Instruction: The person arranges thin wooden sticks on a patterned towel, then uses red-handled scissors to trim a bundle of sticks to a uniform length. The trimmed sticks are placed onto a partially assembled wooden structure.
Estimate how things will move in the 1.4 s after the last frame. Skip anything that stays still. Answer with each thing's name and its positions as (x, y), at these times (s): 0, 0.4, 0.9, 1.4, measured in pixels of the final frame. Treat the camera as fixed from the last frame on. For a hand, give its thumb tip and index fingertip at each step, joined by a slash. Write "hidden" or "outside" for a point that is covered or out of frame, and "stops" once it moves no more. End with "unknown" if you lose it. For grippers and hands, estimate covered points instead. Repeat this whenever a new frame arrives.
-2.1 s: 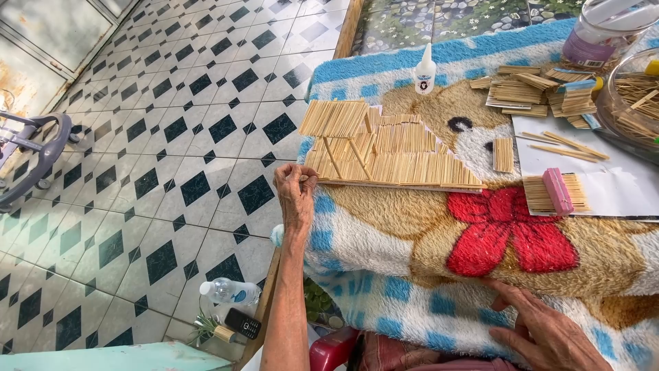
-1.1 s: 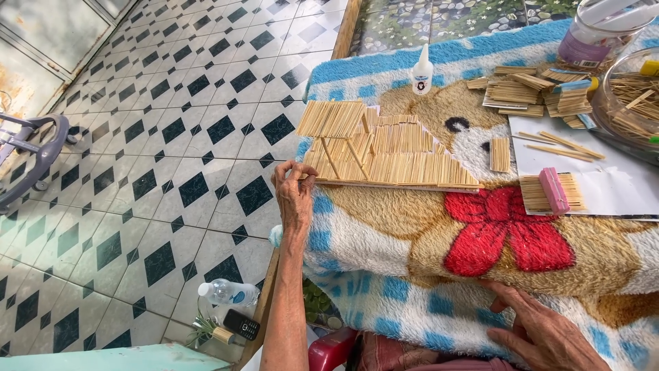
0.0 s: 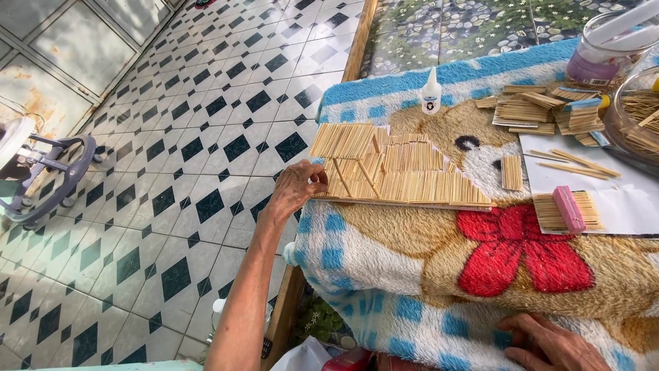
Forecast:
left hand: (325, 188)/(323, 185) (329, 191)/(325, 184) (325, 190)/(322, 185) (320, 196)/(320, 200)
right hand: (508, 352)/(501, 329) (508, 351)/(500, 329) (508, 351)/(500, 330) (517, 338)/(508, 329)

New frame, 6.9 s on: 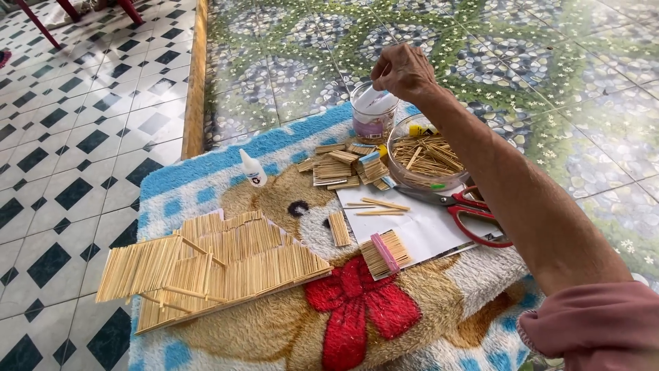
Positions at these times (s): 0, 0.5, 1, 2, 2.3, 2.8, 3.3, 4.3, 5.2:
right hand: (376, 87)/(375, 79) (378, 94)/(379, 88) outside outside outside outside outside (475, 293)/(456, 299) (395, 212)/(402, 213)

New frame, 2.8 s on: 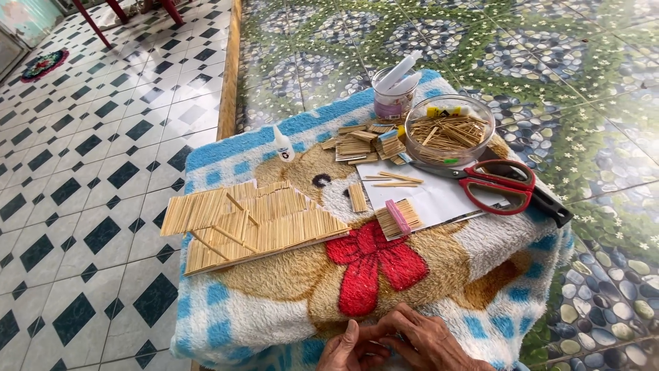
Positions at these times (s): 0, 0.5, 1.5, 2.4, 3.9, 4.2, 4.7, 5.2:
pink rectangular block: (397, 217) (397, 217) (397, 217) (397, 217) (395, 216) (395, 214) (429, 199) (428, 204)
small bunch of long wooden sticks: (394, 179) (394, 179) (394, 179) (390, 179) (359, 172) stops
left hand: (351, 320)/(386, 328) (349, 322)/(381, 337) (358, 330)/(376, 332) (369, 281)/(378, 282) (351, 276)/(353, 274) stops
right hand: (380, 338)/(376, 332) (381, 338)/(384, 337) (473, 240)/(456, 247) (408, 182)/(414, 182) (401, 237)/(372, 197) (396, 234)/(372, 194) (427, 220)/(408, 177) (405, 191)/(397, 198)

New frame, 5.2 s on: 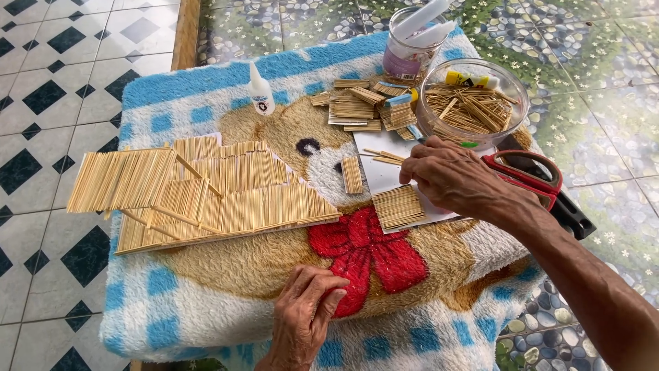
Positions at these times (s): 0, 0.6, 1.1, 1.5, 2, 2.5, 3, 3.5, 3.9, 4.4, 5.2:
square panel of thin wooden sticks: (398, 208) (398, 208) (398, 208) (398, 208) (398, 208) (398, 208) (398, 208) (398, 208) (398, 208) (403, 229) (404, 246)
left hand: (343, 290)/(346, 281) (347, 291)/(348, 281) (355, 296)/(354, 282) (355, 297)/(355, 285) (354, 299)/(356, 288) (353, 297)/(354, 287) (353, 297)/(354, 286) (357, 300)/(364, 287) (374, 275)/(382, 263) (379, 265)/(380, 250) (395, 298)/(412, 286)
right hand: (419, 179)/(406, 185) (412, 177)/(399, 184) (409, 187)/(397, 195) (420, 197)/(411, 191) (393, 194)/(400, 198) (394, 168)/(406, 175) (404, 180)/(392, 184) (415, 194)/(402, 201) (416, 195)/(406, 203) (411, 201)/(408, 208) (410, 215)/(408, 223)

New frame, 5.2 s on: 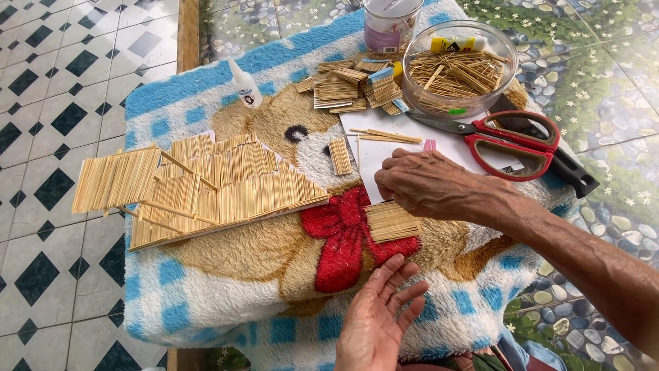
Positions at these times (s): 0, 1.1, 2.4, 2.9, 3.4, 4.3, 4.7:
square panel of thin wooden sticks: (392, 221) (384, 243) (353, 279) (331, 315) (321, 349) (258, 271) (260, 272)
left hand: (382, 271)/(401, 259) (378, 263)/(383, 264) (357, 297)/(354, 277) (328, 315)/(321, 310) (274, 352)/(299, 346) (99, 303)/(110, 289) (253, 309)/(259, 271)
right hand: (392, 189)/(392, 197) (409, 223)/(406, 225) (368, 293)/(384, 296) (347, 314)/(343, 304) (356, 349)/(342, 327) (272, 274)/(272, 263) (285, 286)/(292, 287)

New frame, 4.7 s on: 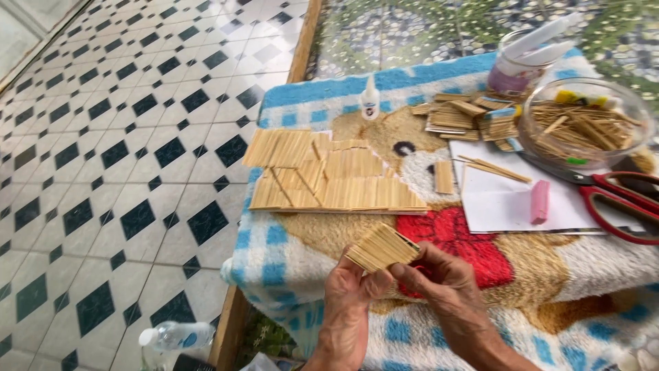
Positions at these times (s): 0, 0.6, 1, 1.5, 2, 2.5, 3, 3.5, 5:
square panel of thin wooden sticks: (382, 250) (421, 236) (413, 238) (395, 250) (418, 264) (430, 279) (433, 283) (438, 286) (444, 290)
red-handled scissors: (602, 194) (602, 194) (602, 194) (602, 194) (618, 202) (573, 309) (546, 309) (543, 314) (533, 318)
left hand: (387, 273)/(381, 249) (429, 241)/(434, 225) (421, 242)/(428, 239) (399, 253)/(385, 254) (431, 266)/(425, 259) (455, 285)/(447, 282) (458, 291)/(449, 286) (469, 304)/(461, 286) (479, 300)/(472, 289)
right hand: (398, 270)/(403, 273) (445, 257)/(448, 265) (438, 275)/(439, 271) outside (645, 224)/(645, 189) (575, 337)/(573, 287) (535, 351)/(546, 290) (534, 356)/(549, 302) (533, 359)/(537, 300)

